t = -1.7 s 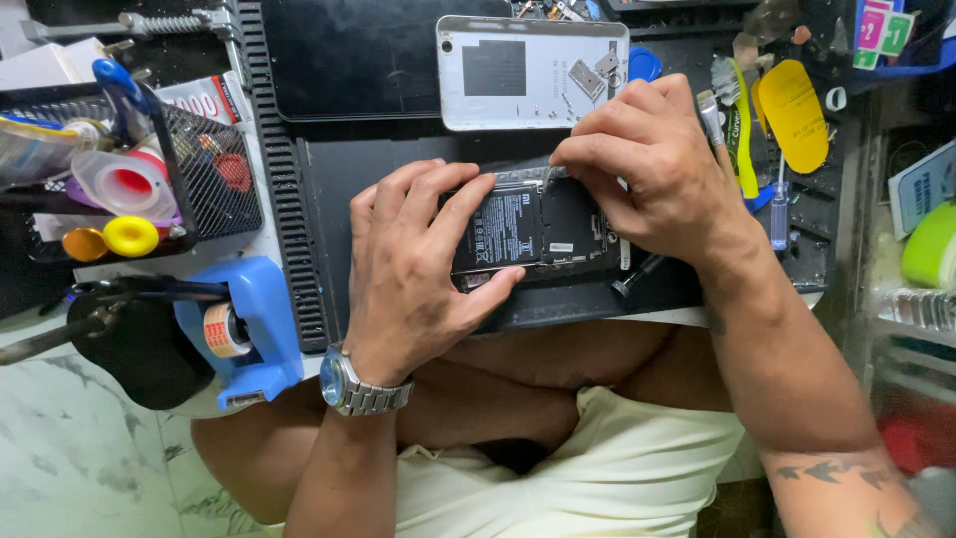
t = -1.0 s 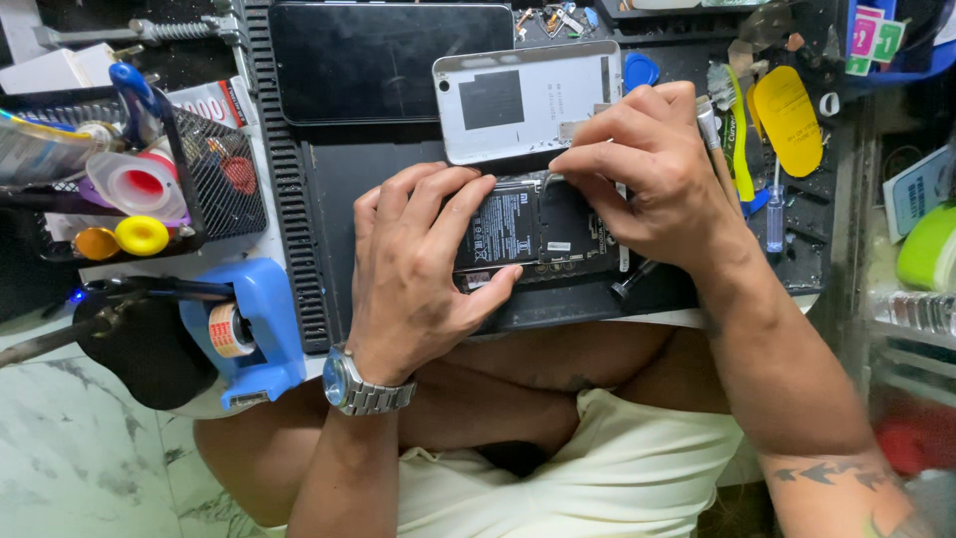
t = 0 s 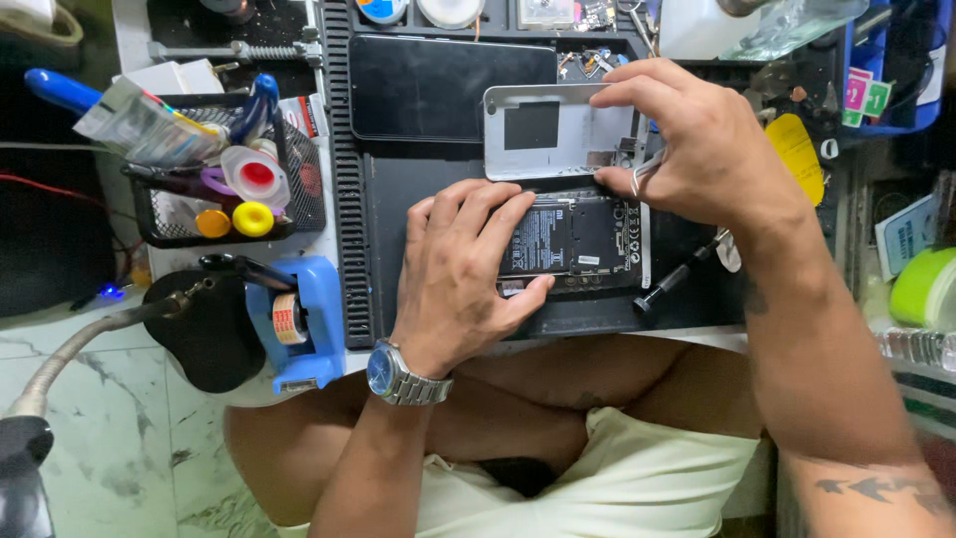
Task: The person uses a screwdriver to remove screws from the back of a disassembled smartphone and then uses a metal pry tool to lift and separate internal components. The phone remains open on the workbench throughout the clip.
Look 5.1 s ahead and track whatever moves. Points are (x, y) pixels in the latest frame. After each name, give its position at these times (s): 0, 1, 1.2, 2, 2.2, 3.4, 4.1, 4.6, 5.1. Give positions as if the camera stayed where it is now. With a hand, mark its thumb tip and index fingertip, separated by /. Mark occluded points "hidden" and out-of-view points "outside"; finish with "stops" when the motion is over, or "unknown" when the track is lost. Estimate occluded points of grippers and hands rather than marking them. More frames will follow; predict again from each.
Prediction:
white phone back cover: (560, 130) (501, 69) stops
curved metal tweezers: (654, 163) (611, 95) (629, 135) (610, 192) stops
right hand: (604, 179)/(600, 106) (560, 115)/(586, 32) (631, 147)/(617, 133) (601, 184)/(594, 186) (601, 180)/(591, 187) (591, 190)/(587, 196) (611, 183)/(592, 185) (603, 182)/(592, 186) (602, 187)/(591, 191)

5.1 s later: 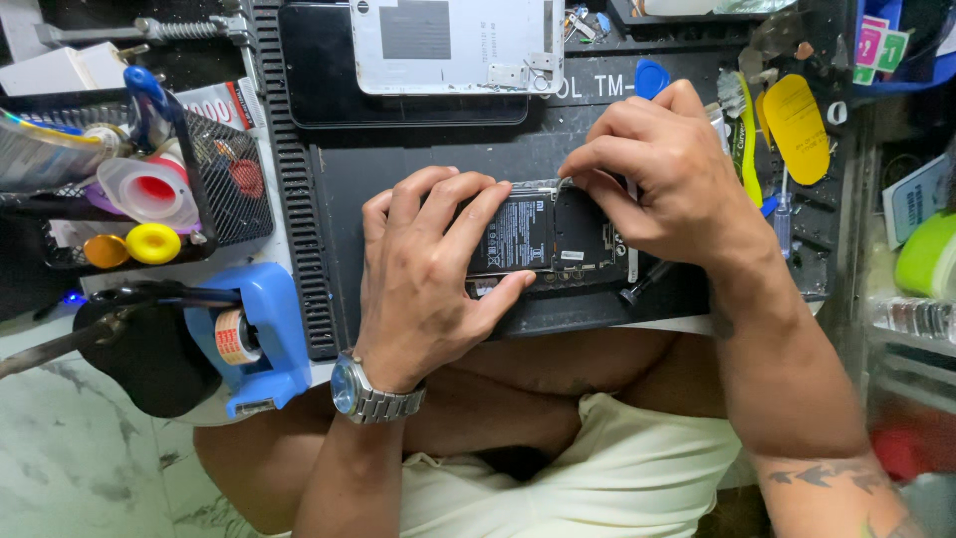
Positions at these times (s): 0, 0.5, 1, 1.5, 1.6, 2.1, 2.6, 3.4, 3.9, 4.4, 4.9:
curved metal tweezers: (586, 172) (587, 173) (587, 174) (587, 176) (587, 177) (584, 185) (628, 148) (641, 141) (641, 138) (631, 156) (633, 159)
right hand: (579, 170)/(567, 175) (575, 175)/(566, 180) (575, 175)/(566, 181) (579, 171)/(565, 177) (580, 175)/(568, 181) (573, 186)/(567, 195) (609, 150)/(605, 148) (623, 136)/(620, 133) (624, 133)/(620, 130) (613, 149)/(613, 151) (619, 154)/(617, 155)

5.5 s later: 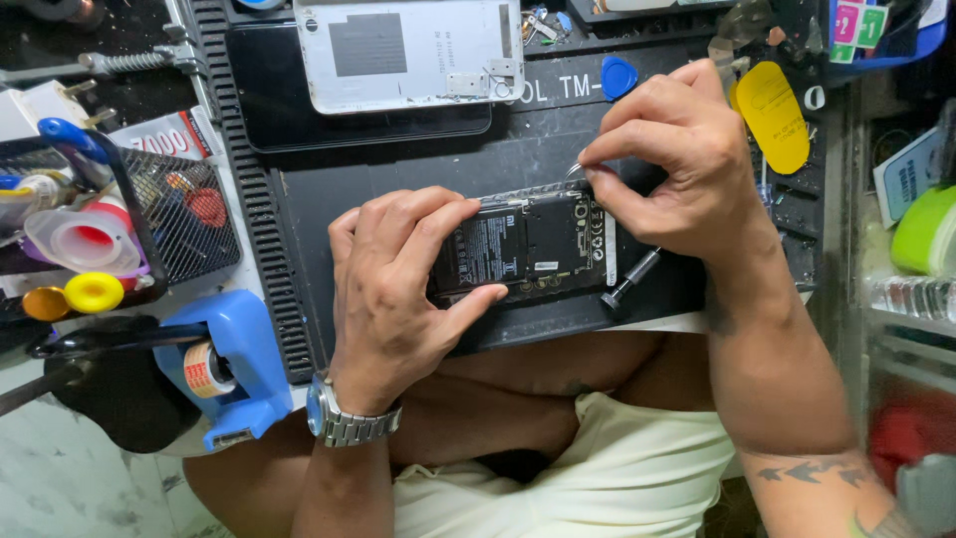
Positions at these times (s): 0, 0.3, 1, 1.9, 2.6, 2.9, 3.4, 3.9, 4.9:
curved metal tweezers: (597, 161) (597, 162) (606, 145) (574, 191) (565, 187) (561, 194) (561, 211) (569, 195) (571, 225)
right hand: (588, 156)/(585, 167) (592, 153)/(587, 163) (598, 143)/(596, 146) (547, 214)/(550, 217) (544, 201)/(535, 204) (536, 211)/(531, 218) (545, 217)/(543, 227) (546, 213)/(550, 212) (559, 231)/(555, 223)

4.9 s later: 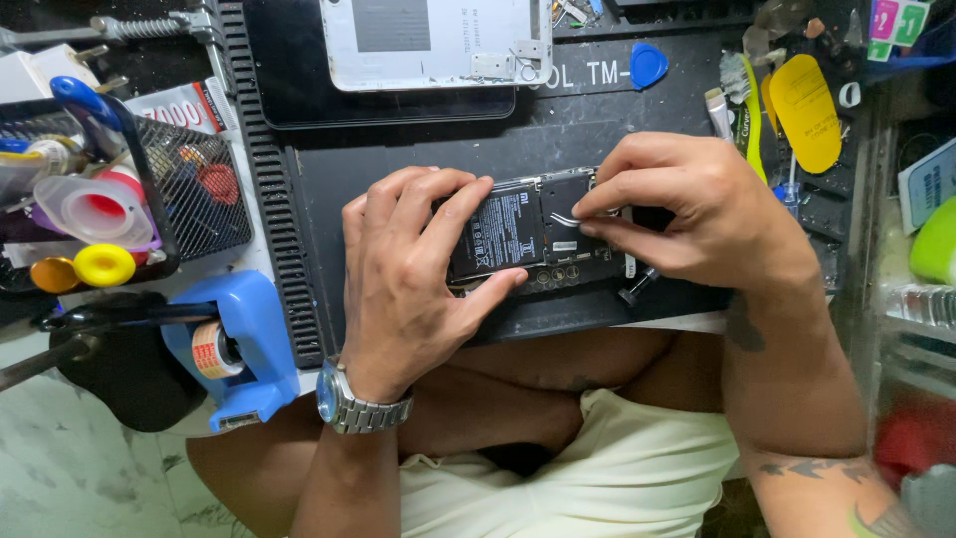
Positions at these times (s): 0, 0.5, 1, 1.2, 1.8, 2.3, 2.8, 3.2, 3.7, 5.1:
curved metal tweezers: (595, 217) (585, 239) (586, 244) (586, 243) (584, 235) (588, 223) (596, 239) (594, 238) (601, 231) (600, 221)
left hand: (528, 266)/(487, 187) (524, 269)/(485, 187) (523, 269)/(485, 187) (526, 267)/(483, 185) (516, 262)/(472, 183) (517, 262)/(476, 184) (518, 261)/(476, 182) (518, 261)/(475, 182) (516, 263)/(470, 183) (518, 262)/(461, 191)
right hand: (581, 222)/(578, 214) (589, 233)/(569, 236) (584, 242)/(573, 242) (578, 248)/(575, 244) (578, 231)/(578, 231) (584, 220)/(579, 216) (596, 239)/(590, 239) (594, 237)/(587, 237) (592, 233)/(590, 233) (592, 221)/(591, 217)

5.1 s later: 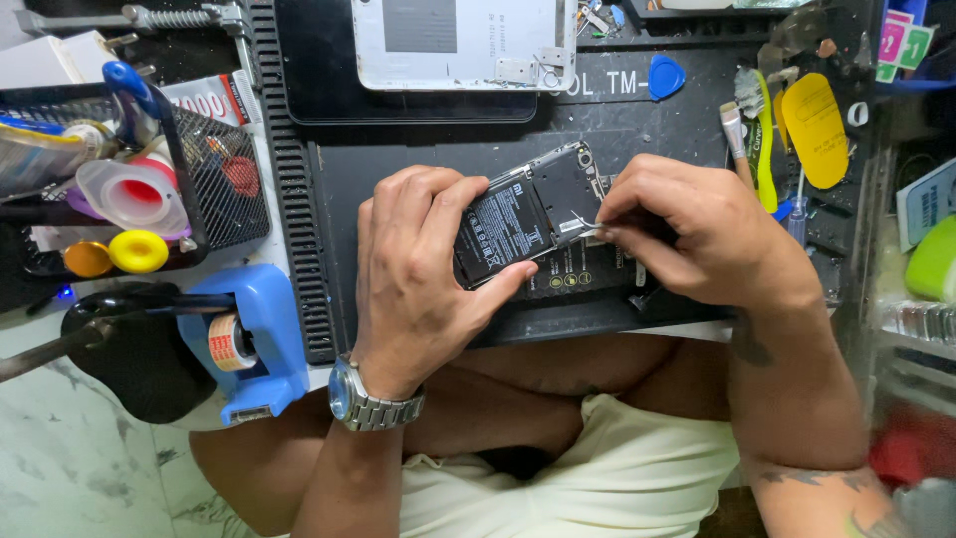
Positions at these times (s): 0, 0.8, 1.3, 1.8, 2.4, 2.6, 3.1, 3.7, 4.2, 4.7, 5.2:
opened smartphone with exposed battery: (512, 221) (512, 218) (512, 219) (514, 218) (513, 218) (518, 220) (522, 216) (532, 224) (536, 218) stops
curved metal tweezers: (615, 226) (605, 230) (602, 230) (615, 225) (616, 225) (620, 225) (658, 199) (679, 161) (681, 170) (671, 217) (669, 227)
left hand: (534, 264)/(482, 191) (534, 259)/(480, 193) (532, 262)/(480, 193) (533, 258)/(484, 189) (531, 260)/(483, 187) (555, 253)/(498, 157) (567, 231)/(531, 159) (582, 246)/(545, 175) (585, 248)/(547, 173) (587, 248)/(550, 177) (586, 251)/(550, 184)
right hand: (607, 226)/(607, 222) (591, 231)/(603, 225) (594, 226)/(598, 222) (609, 224)/(616, 221) (604, 227)/(612, 221) (605, 231)/(613, 224) (643, 200)/(652, 197) (659, 158)/(670, 152) (663, 169)/(671, 164) (661, 222)/(652, 217) (669, 236)/(653, 231)

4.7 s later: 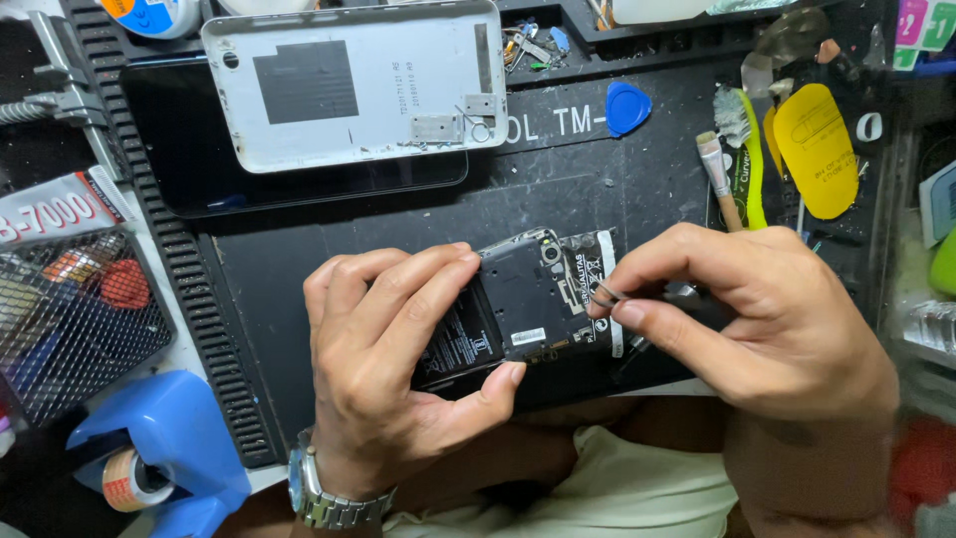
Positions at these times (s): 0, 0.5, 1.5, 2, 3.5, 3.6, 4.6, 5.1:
curved metal tweezers: (629, 300) (628, 307) (617, 290) (618, 283) (620, 280) (619, 280) (627, 277) (612, 331)
left hand: (524, 353)/(473, 268) (521, 360)/(477, 274) (511, 339)/(474, 274) (514, 342)/(472, 281) (510, 341)/(465, 284) (508, 339)/(463, 285) (518, 344)/(476, 265) (524, 347)/(482, 269)
right hand: (617, 306)/(606, 301) (629, 320)/(610, 312) (618, 304)/(598, 291) (619, 295)/(599, 287) (623, 292)/(608, 272) (623, 292)/(608, 272) (611, 280)/(608, 272) (607, 325)/(607, 328)

